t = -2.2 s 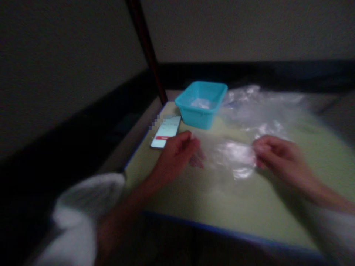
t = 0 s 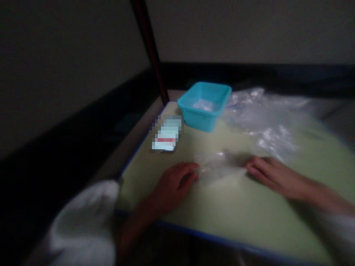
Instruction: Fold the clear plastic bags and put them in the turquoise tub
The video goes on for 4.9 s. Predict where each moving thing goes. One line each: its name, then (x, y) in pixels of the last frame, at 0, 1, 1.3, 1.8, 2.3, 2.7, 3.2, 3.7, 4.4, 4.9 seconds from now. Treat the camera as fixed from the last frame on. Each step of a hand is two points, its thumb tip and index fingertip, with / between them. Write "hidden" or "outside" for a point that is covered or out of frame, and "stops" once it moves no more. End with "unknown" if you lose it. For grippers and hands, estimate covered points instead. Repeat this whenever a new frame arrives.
small clear plastic bag: (220, 168) (216, 164) (214, 164) (214, 164) (214, 162) (214, 163) (213, 163) (217, 164) (217, 170) (216, 170)
left hand: (194, 175)/(199, 170) (196, 171)/(187, 144) (196, 170)/(187, 141) (194, 168)/(185, 141) (235, 173)/(220, 149) unknown
right hand: (247, 171)/(246, 175) (236, 158)/(238, 154) (224, 173)/(219, 155) (217, 182)/(215, 153) (221, 176)/(215, 152) (221, 179)/(218, 152) (221, 178)/(216, 153) (236, 157)/(227, 151) (242, 187)/(238, 190) (236, 191)/(228, 188)

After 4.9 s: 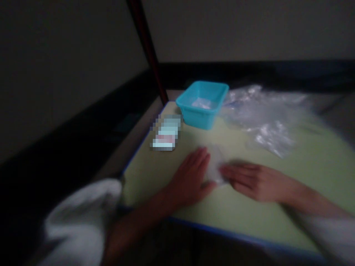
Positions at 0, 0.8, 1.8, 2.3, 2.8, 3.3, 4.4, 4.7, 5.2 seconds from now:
small clear plastic bag: (215, 166) (219, 158) (212, 154) (211, 156) (213, 157) (213, 159) (214, 155) (214, 151) (208, 124)
left hand: (215, 185)/(210, 157) (208, 166)/(212, 169) (205, 160)/(201, 137) (204, 159)/(199, 135) (216, 173)/(213, 153) (216, 175)/(210, 155) (202, 156)/(204, 161) (204, 149)/(200, 152) (197, 121)/(193, 125)
right hand: (235, 186)/(227, 184) (232, 170)/(231, 163) (220, 170)/(213, 153) (214, 175)/(207, 150) (214, 176)/(208, 149) (215, 177)/(207, 150) (220, 157)/(220, 153) (222, 148)/(226, 145) (227, 146)/(228, 142)

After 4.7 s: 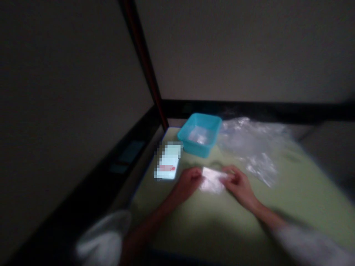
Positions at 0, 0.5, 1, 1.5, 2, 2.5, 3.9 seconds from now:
small clear plastic bag: (213, 180) (206, 158) (200, 133) (205, 135) (206, 137) (206, 139) hidden
left hand: (204, 178)/(201, 182) (197, 157)/(194, 158) (198, 127)/(204, 125) (205, 130)/(209, 129) (211, 131)/(213, 133) (207, 139)/(211, 137) (208, 131)/(212, 133)
right hand: (219, 178)/(223, 173) (224, 177)/(225, 171) (223, 176)/(222, 174) (223, 177)/(220, 176) (220, 183)/(219, 179) (219, 184)/(218, 182) (243, 159)/(243, 157)

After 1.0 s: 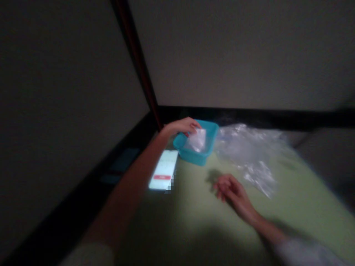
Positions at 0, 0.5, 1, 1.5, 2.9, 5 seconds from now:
small clear plastic bag: (197, 140) (203, 141) (203, 144) (203, 145) hidden (203, 143)
larger clear plastic bag: hidden hidden hidden hidden (246, 155) (217, 208)
left hand: (195, 134)/(201, 131) (203, 136)/(206, 135) (208, 137)/(210, 140) (204, 145)/(209, 143) (205, 139)/(209, 141) (209, 184)/(207, 185)
right hand: (221, 185)/(220, 184) (221, 188)/(218, 185) (218, 193)/(217, 189) (216, 194)/(216, 192) (241, 167)/(241, 165) unknown

